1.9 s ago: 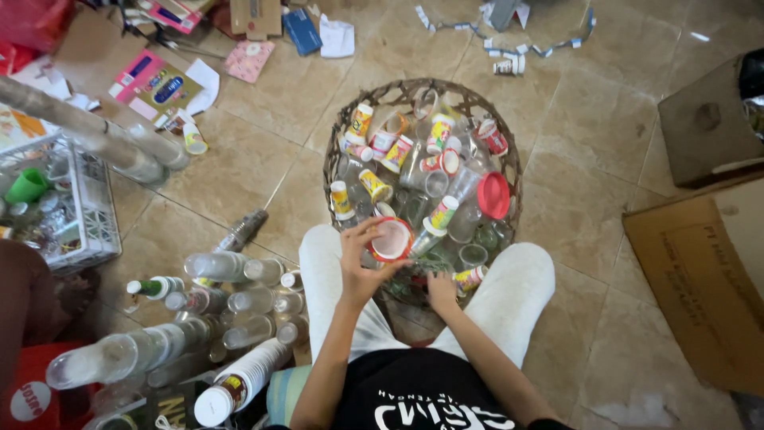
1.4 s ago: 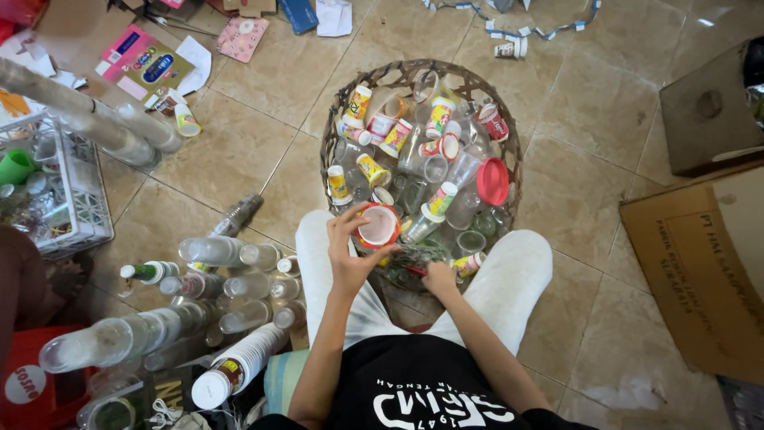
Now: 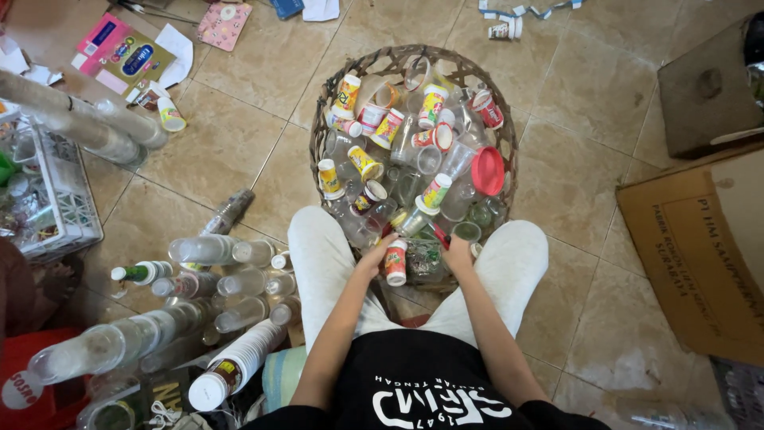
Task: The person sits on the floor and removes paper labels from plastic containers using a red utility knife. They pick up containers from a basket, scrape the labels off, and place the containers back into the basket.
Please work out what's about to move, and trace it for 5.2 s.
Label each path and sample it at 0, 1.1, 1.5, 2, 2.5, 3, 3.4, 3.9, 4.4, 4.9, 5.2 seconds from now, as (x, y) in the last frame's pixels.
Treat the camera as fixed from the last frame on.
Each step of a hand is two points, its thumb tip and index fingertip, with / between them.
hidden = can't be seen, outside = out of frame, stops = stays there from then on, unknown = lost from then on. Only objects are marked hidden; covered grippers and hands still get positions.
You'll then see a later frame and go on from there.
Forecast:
red and white labeled plastic cup: (395, 262) (385, 250) (390, 224) (429, 228) (448, 203) (451, 212) (421, 183) (416, 192) (406, 205) (408, 218) (404, 215)
red utility knife: (443, 240) (448, 225) (472, 228) (483, 246) (506, 209) (507, 246) (492, 256) (455, 261) (449, 269) (456, 259) (452, 256)
left hand: (401, 231)/(390, 242) (402, 223)/(386, 229) (409, 245)/(378, 196) (447, 263)/(420, 216) (388, 201)/(396, 188) (437, 203)/(456, 218) (395, 199)/(430, 175) (404, 180)/(429, 165) (398, 215)/(411, 174) (408, 225)/(416, 210) (399, 214)/(411, 203)
right hand: (442, 247)/(448, 244) (447, 243)/(457, 237) (482, 216)/(465, 230) (476, 241)/(484, 222) (474, 217)/(497, 197) (478, 243)/(477, 234) (498, 267)/(488, 216) (452, 267)/(441, 235) (445, 278)/(432, 255) (444, 268)/(436, 250) (440, 262)/(435, 243)

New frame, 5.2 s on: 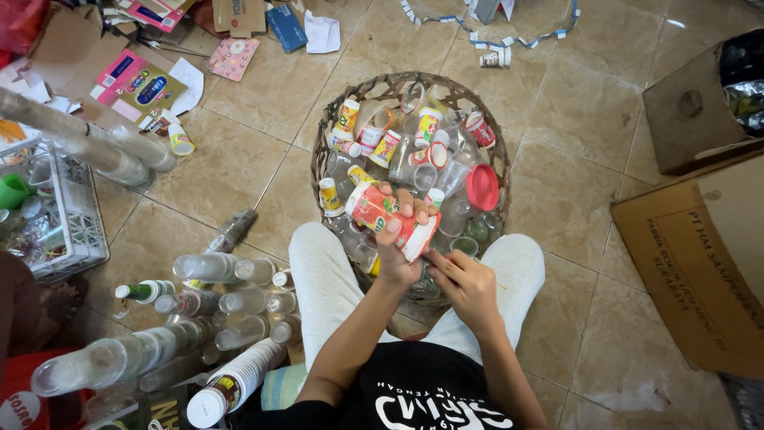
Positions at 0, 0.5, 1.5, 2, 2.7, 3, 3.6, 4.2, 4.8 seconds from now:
red and white labeled plastic cup: (392, 221) (396, 222) (392, 223) (366, 206) (378, 208) (386, 206) (408, 211) (401, 225) (402, 228)
red utility knife: (439, 263) (441, 261) (454, 261) (436, 268) (438, 267) (467, 275) (452, 275) (452, 282) (455, 276)
left hand: (387, 219)/(398, 210) (389, 214)/(402, 207) (380, 209)/(386, 201) (346, 196)/(370, 185) (367, 193)/(385, 191) (373, 189)/(388, 180) (399, 207)/(413, 172) (386, 211)/(402, 207) (390, 219)/(390, 190)
right hand: (428, 269)/(424, 251) (432, 266)/(427, 248) (444, 260)/(439, 248) (421, 268)/(418, 264) (426, 277)/(431, 269) (454, 245)/(449, 223) (437, 282)/(434, 257) (436, 284)/(431, 272) (438, 276)/(436, 265)

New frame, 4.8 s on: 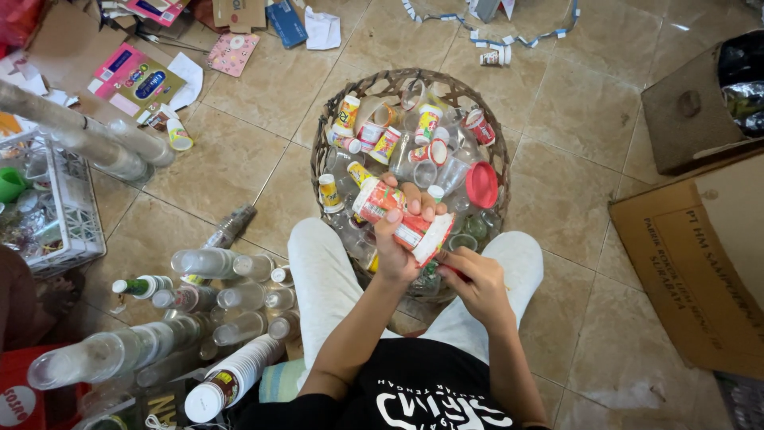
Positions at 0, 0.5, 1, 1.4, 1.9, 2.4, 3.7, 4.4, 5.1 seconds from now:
red and white labeled plastic cup: (403, 221) (398, 220) (405, 220) (408, 225) (417, 226) (424, 226) (434, 232) (386, 230) (397, 232)
red utility knife: (455, 270) (449, 260) (454, 268) (460, 268) (466, 262) (476, 260) (480, 254) (445, 269) (434, 270)
left hand: (391, 211)/(392, 182) (374, 205)/(393, 201) (385, 196)/(403, 200) (386, 205)/(403, 207) (396, 200)/(413, 203) (408, 199)/(423, 203) (419, 205)/(426, 207) (368, 201)/(372, 206) (378, 206)/(397, 197)
right hand: (438, 270)/(435, 259) (435, 262)/(432, 246) (440, 269)/(442, 246) (443, 271)/(451, 246) (452, 261)/(456, 241) (464, 261)/(466, 240) (469, 244)/(480, 226) (436, 275)/(429, 268) (425, 275)/(430, 268)

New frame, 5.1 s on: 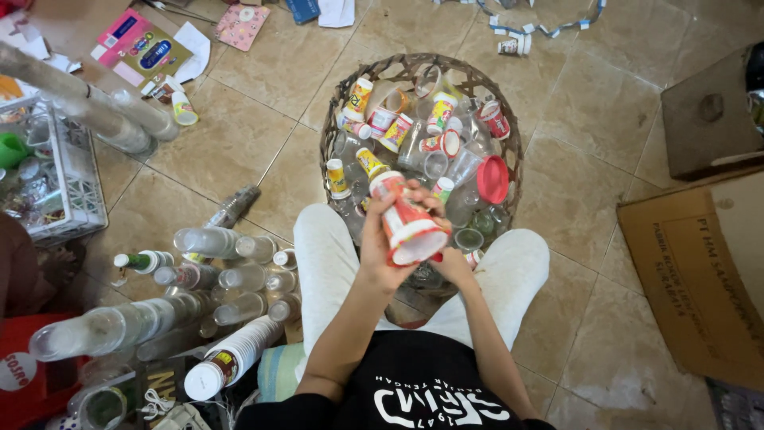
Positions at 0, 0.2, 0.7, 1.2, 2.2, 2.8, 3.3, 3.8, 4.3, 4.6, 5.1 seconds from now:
red and white labeled plastic cup: (407, 219) (424, 212) (426, 187) (406, 209) (414, 214) (417, 211) (382, 204) (384, 205) (392, 206) (403, 207) (414, 211)
red utility knife: (437, 257) (435, 259) (433, 248) (469, 272) (474, 251) (478, 244) (472, 253) (433, 255) (462, 249) (464, 269) (471, 256)
left hand: (388, 190)/(408, 182) (396, 184)/(427, 170) (400, 157)/(438, 143) (391, 188)/(408, 176) (397, 193)/(410, 190) (405, 185)/(407, 183) (368, 176)/(368, 180) (370, 175)/(373, 174) (359, 176)/(385, 167) (369, 178)/(394, 171) (383, 182)/(402, 177)
right hand: (427, 262)/(433, 255) (423, 262)/(433, 257) (423, 255)/(432, 242) (461, 273)/(458, 250) (458, 250)/(454, 232) (455, 247)/(453, 234) (455, 256)/(449, 239) (422, 256)/(425, 258) (455, 235)/(446, 215) (452, 269)/(445, 250) (453, 257)/(448, 240)

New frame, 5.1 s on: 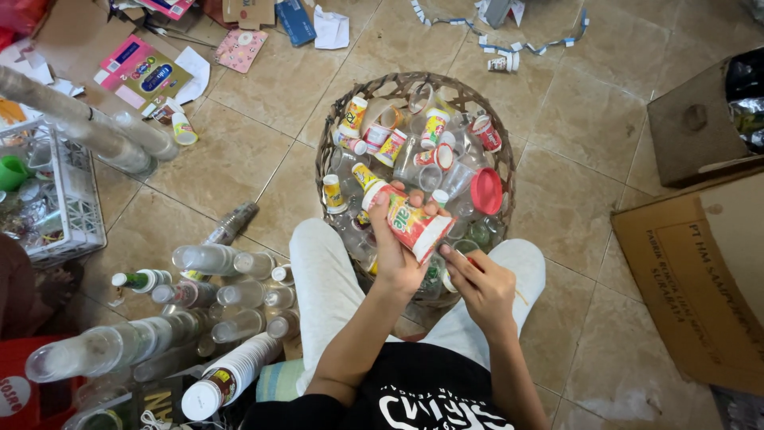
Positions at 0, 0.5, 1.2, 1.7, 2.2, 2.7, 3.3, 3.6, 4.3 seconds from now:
red and white labeled plastic cup: (408, 221) (404, 223) (422, 215) (410, 222) (414, 225) (421, 226) (425, 215) (415, 223) (423, 225)
red utility knife: (464, 263) (467, 265) (474, 264) (462, 266) (472, 257) (475, 251) (482, 258) (464, 267) (481, 247)
left hand: (378, 194)/(397, 190) (373, 194)/(393, 192) (403, 202)/(424, 184) (406, 207)/(420, 197) (407, 206)/(421, 202) (418, 202)/(425, 199) (411, 196)/(430, 177) (403, 206)/(418, 187) (420, 200)/(430, 202)
right hand: (447, 265)/(442, 248) (451, 271)/(443, 258) (465, 271)/(456, 255) (447, 276)/(438, 263) (450, 262)/(446, 249) (457, 254)/(450, 243) (469, 261)/(459, 245) (453, 273)/(442, 260) (462, 252)/(454, 241)

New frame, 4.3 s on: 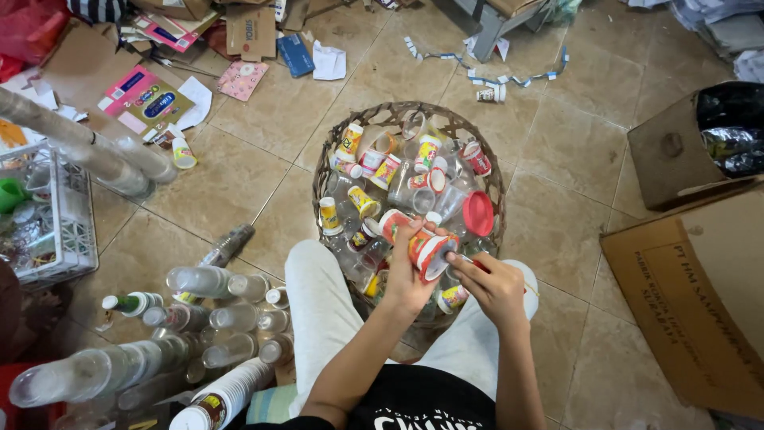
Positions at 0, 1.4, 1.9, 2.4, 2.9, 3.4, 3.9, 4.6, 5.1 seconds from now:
red and white labeled plastic cup: (418, 244) (420, 243) (404, 242) (408, 247) (401, 250) (381, 241) (379, 238) (367, 238) (361, 234)
red utility knife: (473, 264) (469, 275) (461, 275) (463, 275) (459, 279) (538, 274) (543, 296) (504, 245) (480, 232)
left hand: (414, 220)/(423, 222) (408, 236)/(429, 218) (390, 229)/(404, 217) (397, 228)/(406, 221) (389, 230)/(398, 225) (368, 219)/(377, 216) (367, 216)/(374, 214) (355, 216)/(363, 216) (349, 211)/(356, 213)
right hand: (455, 269)/(447, 258) (456, 286)/(446, 273) (442, 284)/(435, 268) (443, 283)/(437, 271) (441, 288)/(433, 277) (539, 272)/(542, 244) (532, 266)/(549, 245) (491, 244)/(489, 209) (472, 245)/(485, 208)

